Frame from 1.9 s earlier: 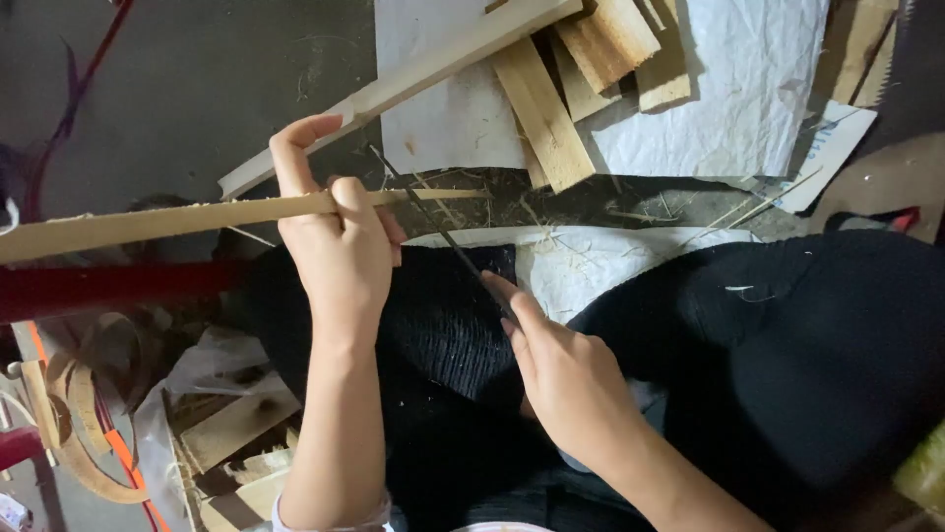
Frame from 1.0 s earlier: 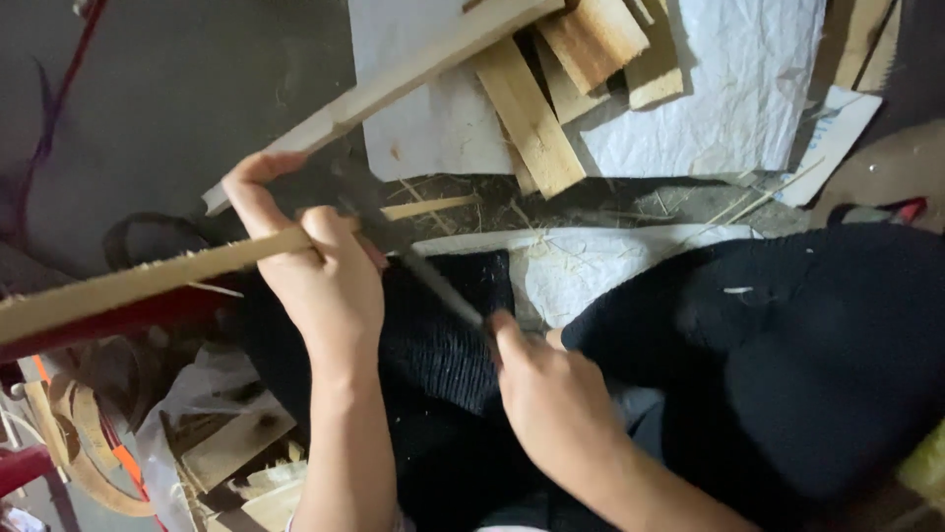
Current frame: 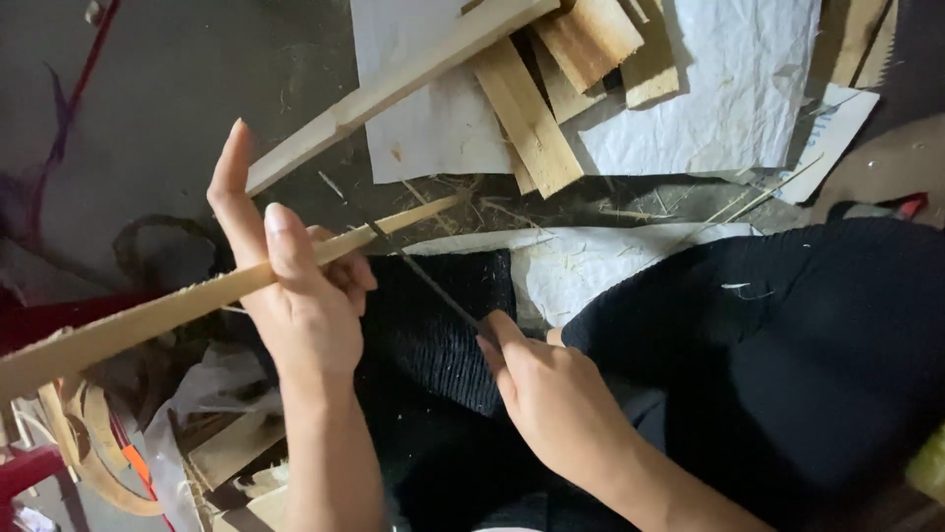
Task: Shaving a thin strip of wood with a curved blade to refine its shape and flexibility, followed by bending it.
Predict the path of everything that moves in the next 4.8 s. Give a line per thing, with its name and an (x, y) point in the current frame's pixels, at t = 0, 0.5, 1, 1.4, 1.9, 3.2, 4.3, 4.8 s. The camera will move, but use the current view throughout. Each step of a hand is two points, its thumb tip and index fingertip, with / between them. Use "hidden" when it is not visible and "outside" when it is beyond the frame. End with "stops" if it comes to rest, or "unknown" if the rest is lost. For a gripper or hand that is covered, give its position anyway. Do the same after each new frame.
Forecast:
thin bamboo strip: (207, 296) (210, 278) (203, 286) (214, 285) (230, 286) (212, 296) (225, 300) (211, 336)
curved billhook knife: (461, 310) (451, 321) (443, 316) (443, 313) (464, 298) (439, 336) (462, 306) (516, 270)
left hand: (265, 205)/(234, 128) (298, 228)/(250, 129) (282, 251)/(230, 141) (278, 256)/(222, 153) (276, 251)/(226, 162) (293, 249)/(258, 162) (267, 266)/(225, 179) (247, 286)/(224, 219)
right hand: (487, 352)/(490, 337) (503, 373)/(493, 332) (502, 373)/(489, 330) (501, 372)/(490, 329) (492, 341)/(501, 323) (503, 388)/(493, 354) (522, 364)/(510, 319) (541, 322)/(543, 297)

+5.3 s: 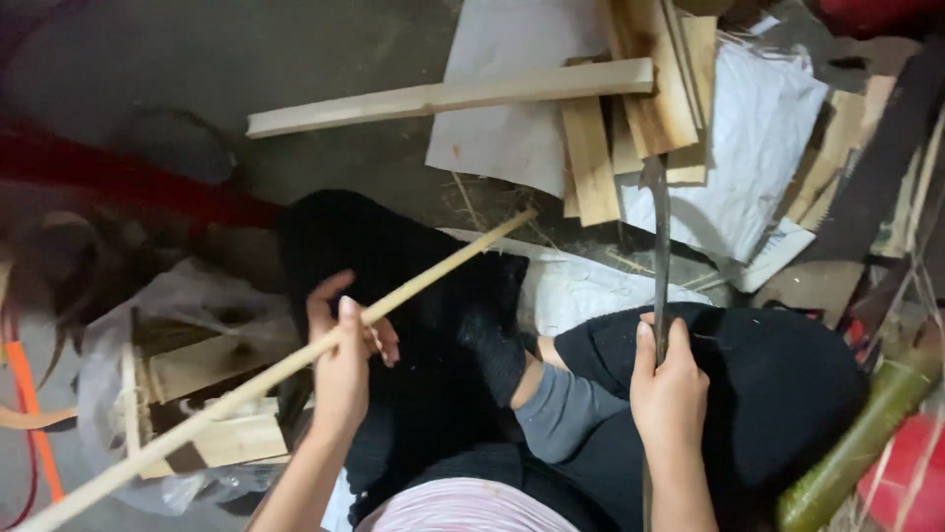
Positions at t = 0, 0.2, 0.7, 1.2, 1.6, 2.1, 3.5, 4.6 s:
thin bamboo strip: (281, 371) (317, 377) (328, 363) (378, 371) (476, 315) (525, 292) (579, 258) (579, 228)
curved billhook knife: (660, 288) (639, 290) (570, 305) (609, 338) (564, 348) (604, 320) (569, 353) (565, 364)
left hand: (345, 303)/(347, 274) (390, 338)/(403, 396) (451, 301)/(428, 287) (424, 331)/(415, 309) (480, 317)/(494, 311) (499, 319)/(518, 317) (502, 324)/(517, 337) (464, 339)/(486, 326)
right hand: (644, 334)/(646, 324) (629, 328)/(637, 314) (573, 335)/(594, 319) (602, 385)/(612, 378) (572, 391)/(596, 365) (616, 362)/(637, 341) (589, 391)/(612, 368) (594, 395)/(630, 376)

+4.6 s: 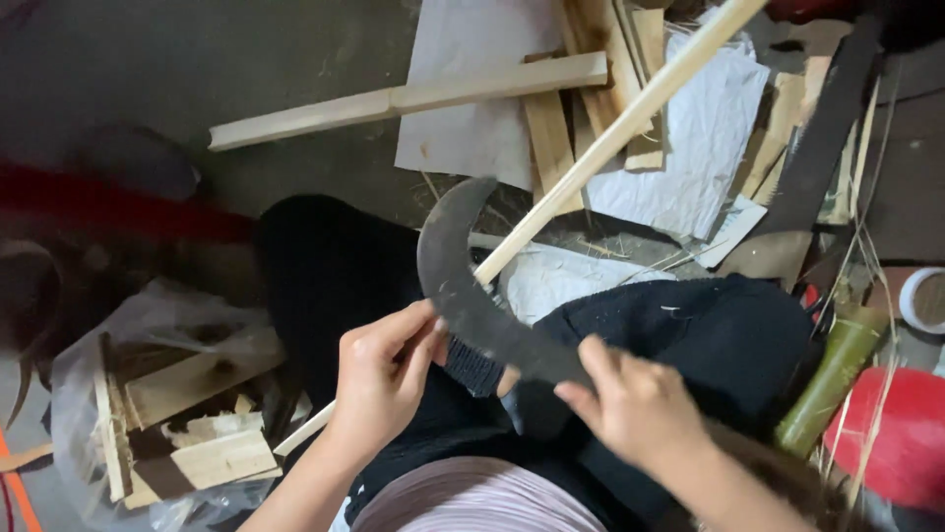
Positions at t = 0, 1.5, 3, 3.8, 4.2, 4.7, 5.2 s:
thin bamboo strip: (539, 219) (486, 227) (556, 231) (548, 229) (555, 229) (551, 233) (482, 291)
curved billhook knife: (532, 352) (702, 300) (525, 372) (538, 373) (528, 367) (566, 337) (737, 310)
left hand: (435, 333)/(456, 319) (433, 314)/(449, 304) (433, 352)/(446, 348) (448, 356)/(472, 353) (445, 352)/(462, 372) (441, 362)/(471, 339) (394, 371)/(423, 350)
right hand: (561, 379)/(592, 358) (705, 330)/(681, 341) (553, 387)/(590, 359) (566, 393)/(591, 356) (550, 390)/(578, 367) (587, 362)/(626, 351) (719, 278)/(712, 267)

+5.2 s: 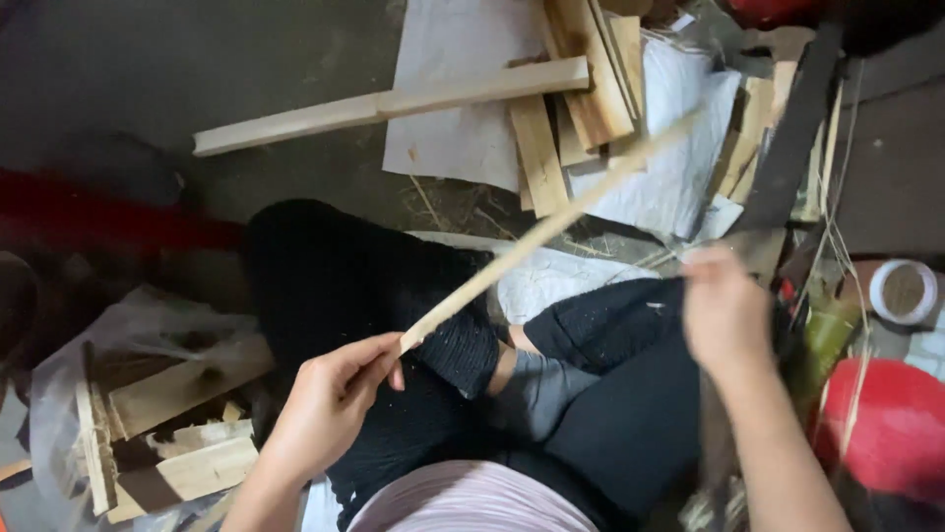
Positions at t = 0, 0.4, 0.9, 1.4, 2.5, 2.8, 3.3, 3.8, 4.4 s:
thin bamboo strip: (472, 288) (291, 323) (294, 284) (299, 275) (287, 287) (293, 304) (269, 328) (288, 296) (294, 309)
curved billhook knife: (716, 303) (648, 296) (516, 333) (509, 314) (538, 334) stops
long split bamboo piece: (394, 103) (394, 103) (394, 103) (394, 103) (394, 103) (394, 103) (376, 85) (373, 67) (373, 67)
stack of brown-stained wood slats: (588, 71) (588, 71) (588, 71) (588, 71) (719, 129) (725, 141) (720, 156) stops
short tan wood slat: (570, 130) (570, 130) (570, 130) (570, 130) (570, 130) (570, 130) (570, 130) (594, 86) (674, 101)
left hand: (386, 367)/(414, 347) (269, 351)/(254, 342) (288, 292)/(274, 301) (283, 287)/(271, 300) (261, 302)/(247, 322) (269, 318)/(258, 331) (237, 360)/(229, 369) (261, 319)/(250, 323) (274, 332)/(264, 336)
right hand: (701, 274)/(694, 264) (672, 327)/(611, 326) (513, 358)/(533, 336) (523, 366)/(533, 339) (675, 179)/(721, 188) (635, 160)/(678, 120) (577, 35)/(576, 42) (583, 146)/(608, 115) (571, 124)/(568, 112)

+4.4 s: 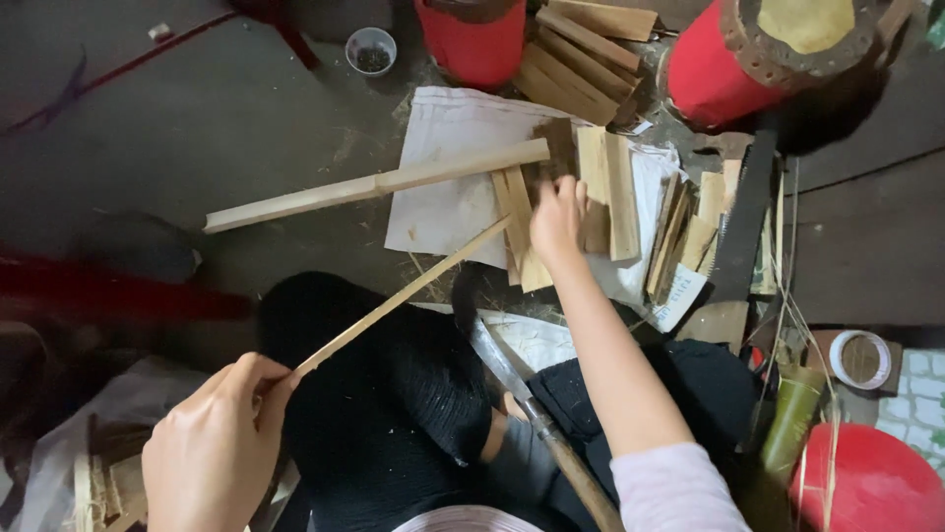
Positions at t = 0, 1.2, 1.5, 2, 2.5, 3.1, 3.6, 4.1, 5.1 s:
thin bamboo strip: (303, 369) (278, 245) (407, 90) (580, 45) (537, 21) (523, 56) (502, 59) (482, 63) (481, 47)
curved billhook knife: (520, 396) (520, 396) (520, 396) (520, 396) (520, 396) (510, 379) (500, 374) (595, 356) (549, 241)
left hand: (284, 391)/(274, 396) (331, 215)/(325, 236) (471, 115)/(473, 120) (586, 168)/(530, 135) (602, 63)/outside outside/(556, 18) outside/(509, 0) outside/(483, 5) (477, 25)/(476, 34)
right hand: (546, 200)/(543, 191) (522, 238)/(539, 200) (510, 192)/(523, 140) (521, 154)/(516, 147) (513, 158)/(511, 154) (490, 387)/(514, 340) (500, 394)/(503, 352) (571, 396)/(564, 396) (511, 313)/(523, 285)

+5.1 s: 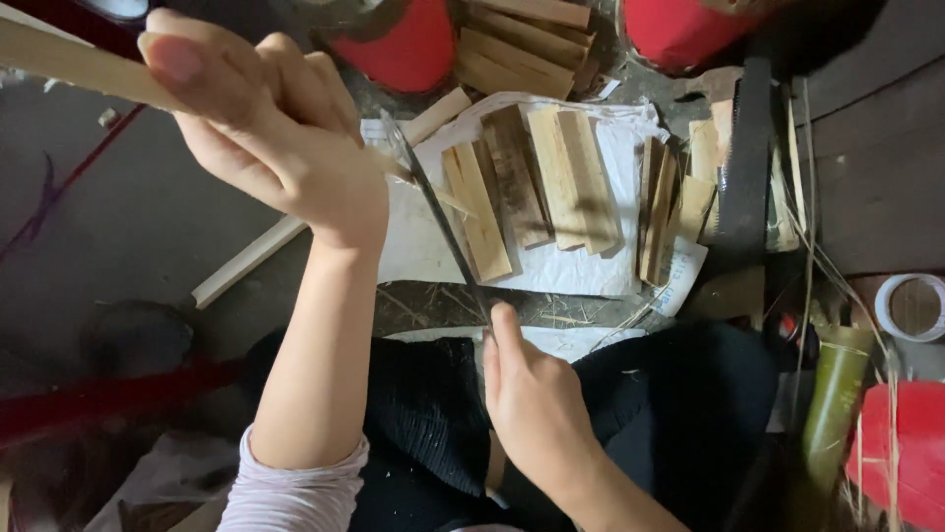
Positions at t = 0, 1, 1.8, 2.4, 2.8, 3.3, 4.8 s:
thin bamboo strip: (251, 118) (204, 138) (171, 115) (181, 129) (186, 130) (182, 123) (403, 60)
curved billhook knife: (472, 288) (466, 297) (468, 293) (475, 294) (493, 288) (488, 291) (584, 377)
left hand: (188, 114)/(265, 90) (168, 141)/(259, 117) (159, 110)/(245, 108) (154, 136)/(234, 95) (133, 117)/(224, 106) (140, 104)/(217, 101) (456, 130)/(437, 100)
right hand: (489, 344)/(496, 311) (492, 359)/(502, 312) (493, 363)/(501, 319) (498, 363)/(509, 317) (503, 322)/(513, 293) (503, 324)/(510, 294) (583, 328)/(573, 293)

